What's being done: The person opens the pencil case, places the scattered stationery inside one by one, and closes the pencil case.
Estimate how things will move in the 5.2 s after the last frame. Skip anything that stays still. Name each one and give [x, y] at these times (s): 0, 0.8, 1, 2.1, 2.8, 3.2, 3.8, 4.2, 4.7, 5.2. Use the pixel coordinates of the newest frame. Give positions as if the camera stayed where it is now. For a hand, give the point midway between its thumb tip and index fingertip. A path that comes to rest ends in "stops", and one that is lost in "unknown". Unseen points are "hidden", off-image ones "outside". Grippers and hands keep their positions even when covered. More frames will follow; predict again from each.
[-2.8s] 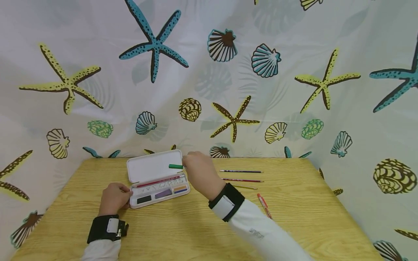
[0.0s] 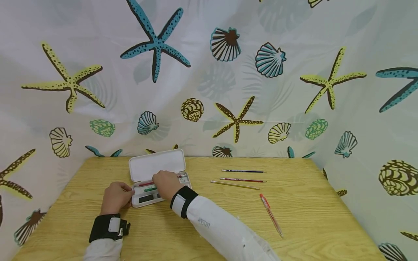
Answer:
right hand: [162, 182] [162, 182] [164, 181] [189, 174] [222, 185] [247, 184] [266, 191] [267, 200] [266, 204] [266, 207]

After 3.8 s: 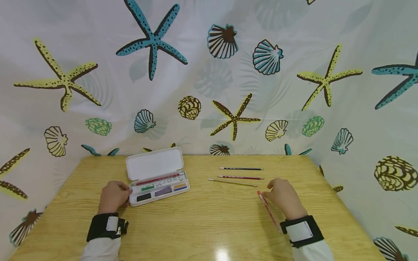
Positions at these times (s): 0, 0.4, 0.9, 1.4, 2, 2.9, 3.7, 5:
red-capped clear pen: [268, 211] [268, 211] [270, 212] [269, 210] [267, 208] [264, 192] [242, 171] [169, 163]
right hand: [263, 189] [265, 198] [263, 201] [264, 205] [263, 203] [261, 188] [238, 168] [171, 162]

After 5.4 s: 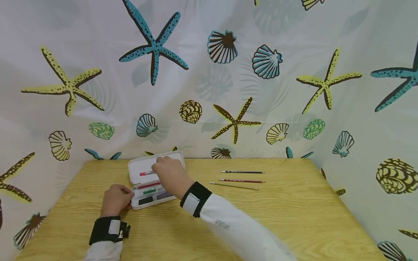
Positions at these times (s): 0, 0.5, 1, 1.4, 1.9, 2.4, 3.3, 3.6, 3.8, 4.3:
red-capped clear pen: [160, 171] [158, 183] stops
right hand: [162, 171] [159, 181] [160, 183] [160, 184] [159, 185] [160, 187] [160, 185] [173, 174] [187, 167] [212, 163]

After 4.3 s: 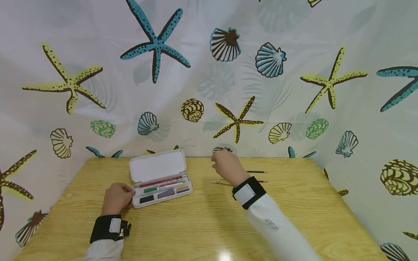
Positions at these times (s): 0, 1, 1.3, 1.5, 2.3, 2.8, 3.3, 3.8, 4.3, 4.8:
yellow pencil: [231, 185] [231, 185] [235, 185] [235, 185] [235, 187] [236, 185] [232, 178] [222, 174] [208, 169] [182, 172]
right hand: [213, 162] [233, 179] [233, 180] [233, 181] [232, 182] [233, 180] [229, 174] [221, 171] [203, 166] [182, 169]

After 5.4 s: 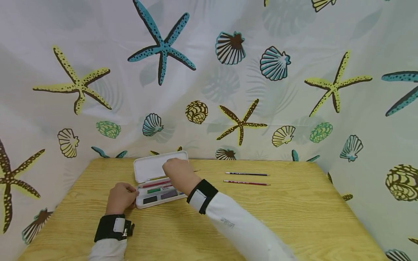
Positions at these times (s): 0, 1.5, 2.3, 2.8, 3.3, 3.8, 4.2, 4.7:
yellow pencil: [172, 175] [164, 181] stops
right hand: [174, 173] [165, 181] [166, 181] [172, 173] [191, 168] [216, 164] [233, 165] [244, 173]

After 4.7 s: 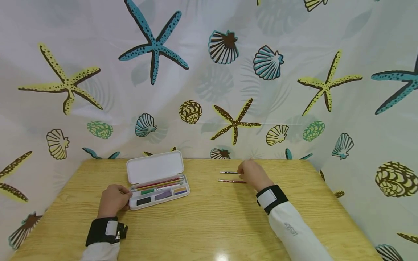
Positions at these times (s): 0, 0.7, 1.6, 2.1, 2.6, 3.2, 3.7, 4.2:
red patterned pencil: [241, 182] [241, 182] [241, 183] [240, 181] [237, 175] [232, 171] [214, 170] [191, 173]
right hand: [239, 173] [239, 180] [239, 181] [239, 177] [234, 172] [226, 168] [210, 169] [190, 170]

